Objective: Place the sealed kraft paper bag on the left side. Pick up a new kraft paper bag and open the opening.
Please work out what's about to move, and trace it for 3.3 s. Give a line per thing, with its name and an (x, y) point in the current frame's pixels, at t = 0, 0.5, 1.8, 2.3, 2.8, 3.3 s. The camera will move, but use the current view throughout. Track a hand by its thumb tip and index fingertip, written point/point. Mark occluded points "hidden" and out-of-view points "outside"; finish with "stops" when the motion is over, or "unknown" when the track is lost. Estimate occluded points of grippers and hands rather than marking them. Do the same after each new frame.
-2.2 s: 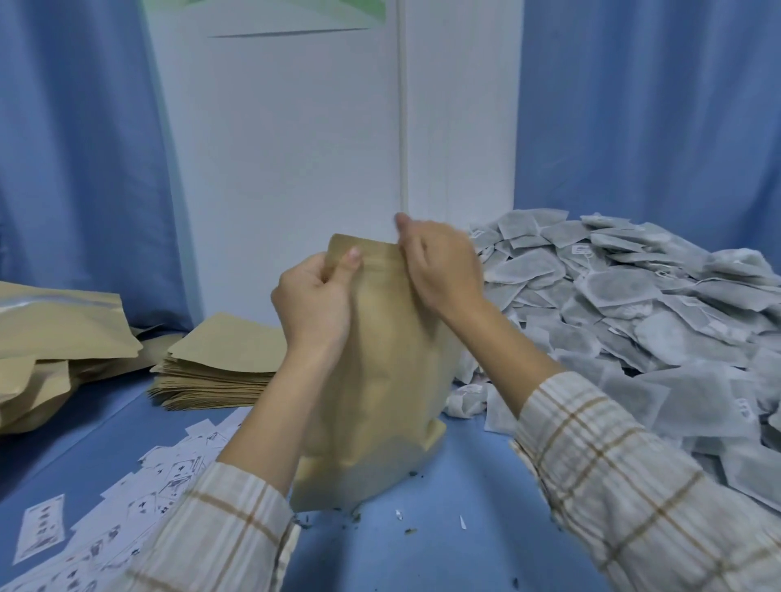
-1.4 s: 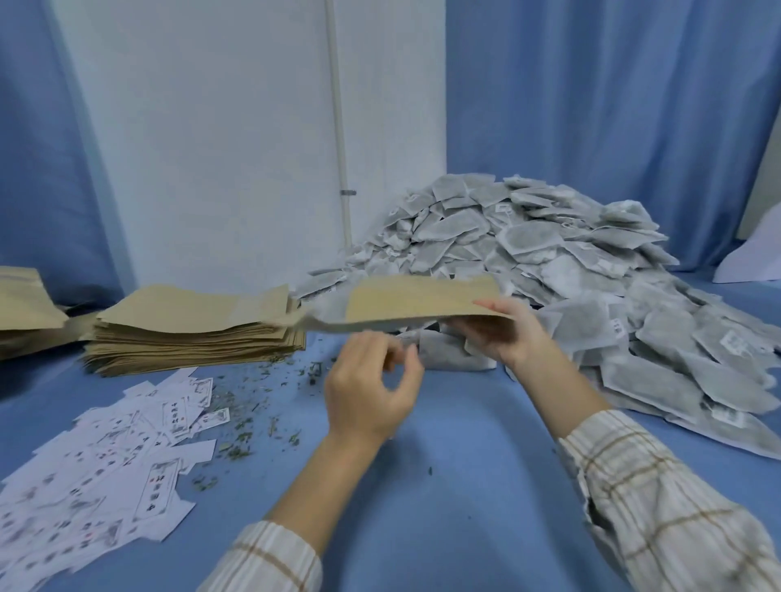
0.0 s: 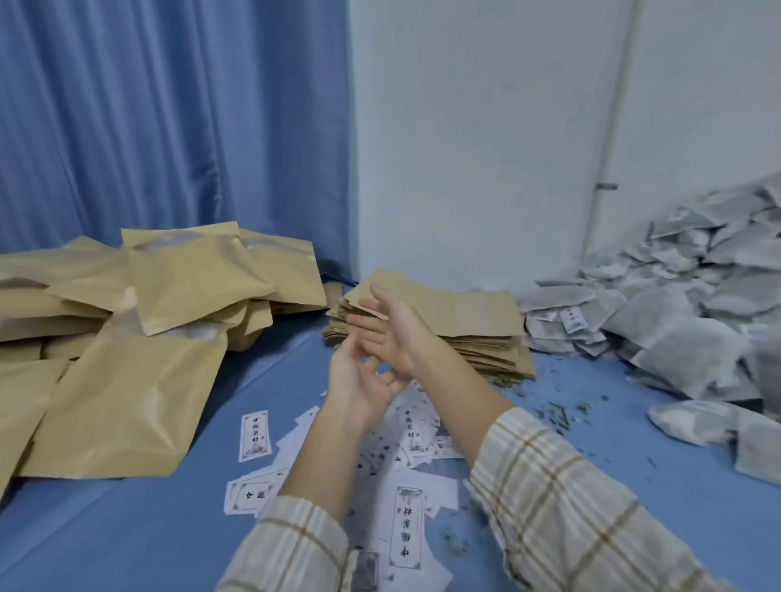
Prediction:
kraft paper bag with window: (439, 308) (439, 308) (466, 328) (644, 275) (627, 463) (634, 487)
left hand: (361, 326)/(383, 321) (642, 403)/(670, 399) (498, 368)/(485, 350) (490, 365)/(547, 292) (646, 580)/(589, 440) outside/(770, 492)
right hand: (366, 286)/(351, 306) (610, 376)/(594, 373) (551, 384)/(550, 380) (741, 266)/(656, 272) (743, 472)/(750, 474) (735, 483)/(744, 496)

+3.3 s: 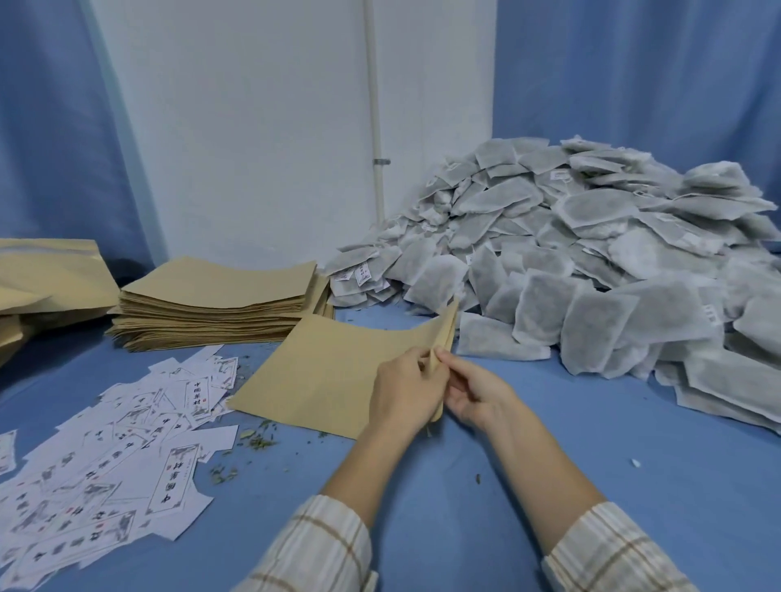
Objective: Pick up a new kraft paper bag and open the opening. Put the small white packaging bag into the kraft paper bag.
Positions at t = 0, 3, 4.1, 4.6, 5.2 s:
kraft paper bag with window: (342, 372) (311, 378) (321, 363) (305, 358) (312, 358)
small white sachet: (500, 338) (500, 338) (459, 321) (438, 334) (433, 333)
left hand: (443, 355)/(442, 353) (420, 312)/(413, 323) (426, 305)/(424, 312) (403, 302)/(403, 316) (410, 300)/(408, 311)
right hand: (432, 356)/(429, 361) (426, 352)/(413, 346) (414, 341)/(405, 341) (438, 334)/(432, 314) (429, 324)/(430, 328)

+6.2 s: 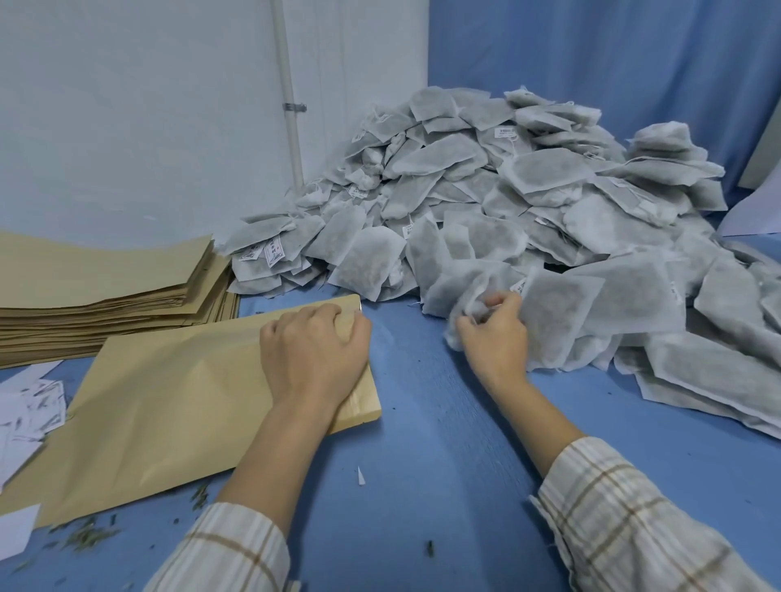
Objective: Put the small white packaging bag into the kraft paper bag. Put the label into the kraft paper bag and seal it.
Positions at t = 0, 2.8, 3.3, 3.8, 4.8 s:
kraft paper bag with window: (195, 409) (272, 379) (11, 443) outside outside
left hand: (351, 312)/(341, 319) (415, 302)/(410, 314) (251, 312)/(255, 326) outside outside

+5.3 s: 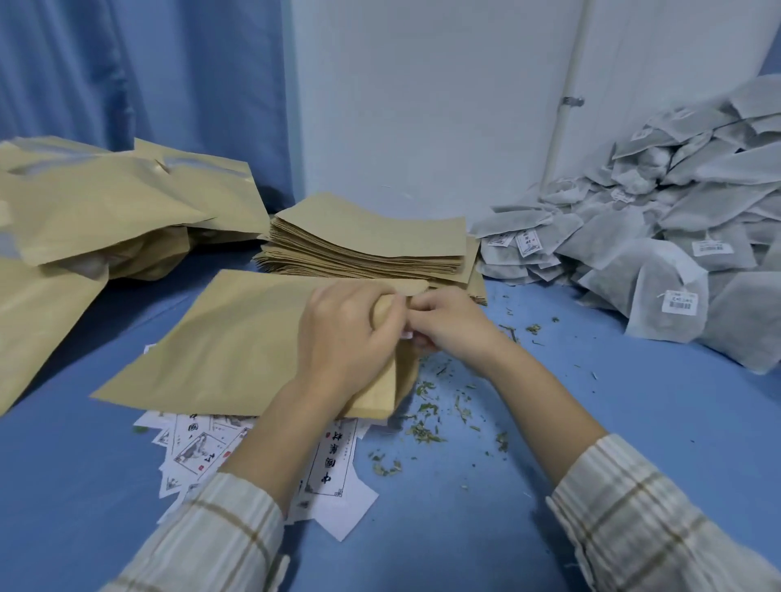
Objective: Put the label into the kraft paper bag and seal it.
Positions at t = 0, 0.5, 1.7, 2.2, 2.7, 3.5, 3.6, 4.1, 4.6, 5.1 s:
kraft paper bag with window: (256, 348) (333, 345) (395, 316) (489, 195) (616, 204) (770, 246) (756, 251) (730, 240) (772, 238) (744, 250)
left hand: (397, 293)/(397, 302) (462, 327)/(459, 308) (473, 357)/(474, 285) (455, 81)/(470, 105) (498, 5)/(507, 37) (648, 37)/(650, 73) (628, 49)/(633, 73) (597, 48)/(603, 63) (660, 27)/(654, 60) (606, 56)/(602, 100)
right hand: (398, 318)/(410, 339) (411, 322)/(412, 334) (508, 302)/(504, 291) (637, 159)/(622, 146) outside (644, 1)/(677, 61) (623, 5)/(681, 68) outside outside/(719, 63) outside/(643, 68)

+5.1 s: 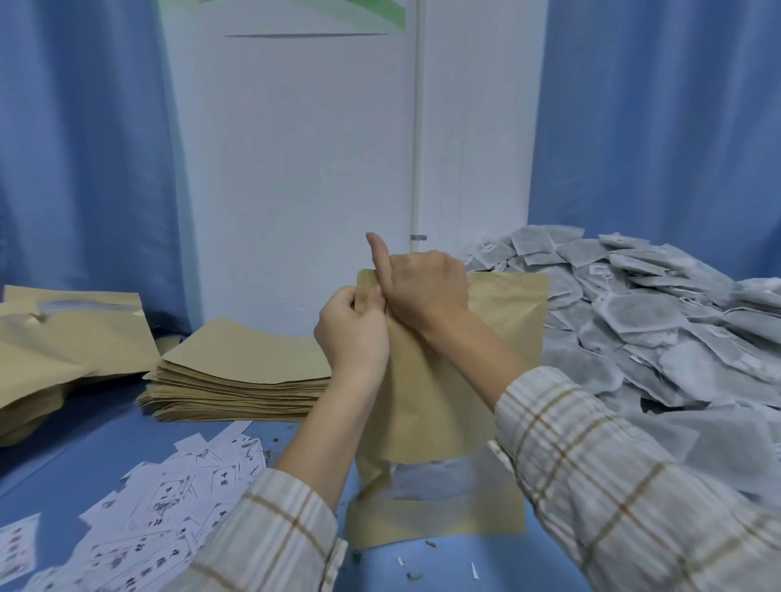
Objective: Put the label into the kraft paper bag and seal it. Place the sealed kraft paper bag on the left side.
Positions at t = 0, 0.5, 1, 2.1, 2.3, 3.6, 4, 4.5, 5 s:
kraft paper bag with window: (439, 409) (420, 392) (395, 383) (443, 378) (344, 358) outside outside outside hidden
kraft paper bag with window: (248, 353) (248, 353) (248, 353) (248, 353) (248, 353) (248, 365) (223, 359) (315, 386) (310, 458)
left hand: (371, 284)/(365, 317) (367, 263)/(359, 299) (347, 255)/(336, 299) (429, 445)/(425, 433) (342, 406)/(361, 397) (233, 383)/(239, 396) (202, 402)/(204, 391) (243, 471)/(292, 409) (409, 474)/(406, 444)
right hand: (373, 248)/(401, 281) (458, 234)/(484, 284) (487, 243)/(503, 269) (564, 442)/(532, 411) (460, 411)/(442, 393) (263, 400)/(255, 401) (235, 421)/(232, 406) (382, 369)/(370, 376) (399, 463)/(390, 461)

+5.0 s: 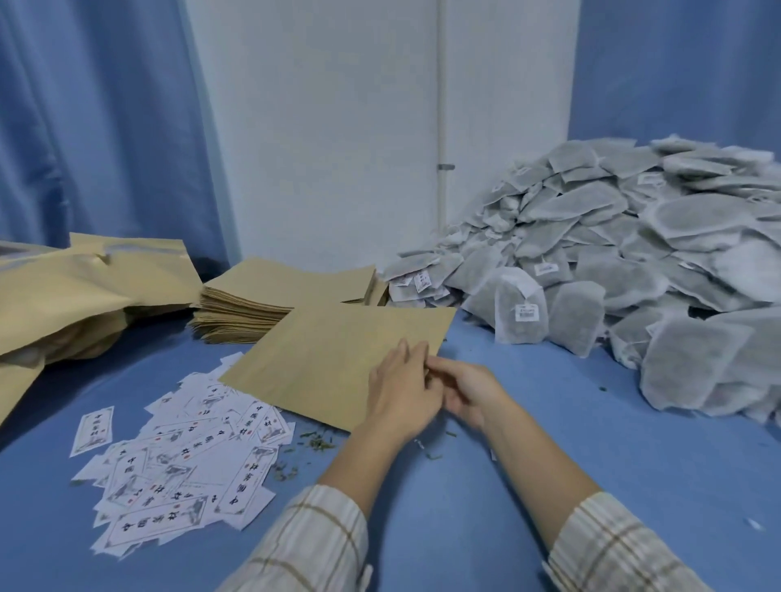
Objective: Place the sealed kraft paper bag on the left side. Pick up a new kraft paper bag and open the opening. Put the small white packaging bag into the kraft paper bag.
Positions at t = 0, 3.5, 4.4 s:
kraft paper bag with window: (336, 360) (399, 368) (401, 368)
small white sachet: (575, 316) (575, 316) (561, 336)
left hand: (430, 372)/(427, 348) (520, 303)/(489, 314) (515, 311)/(488, 328)
right hand: (420, 364)/(412, 363) (522, 346)/(515, 352) (577, 340)/(577, 331)

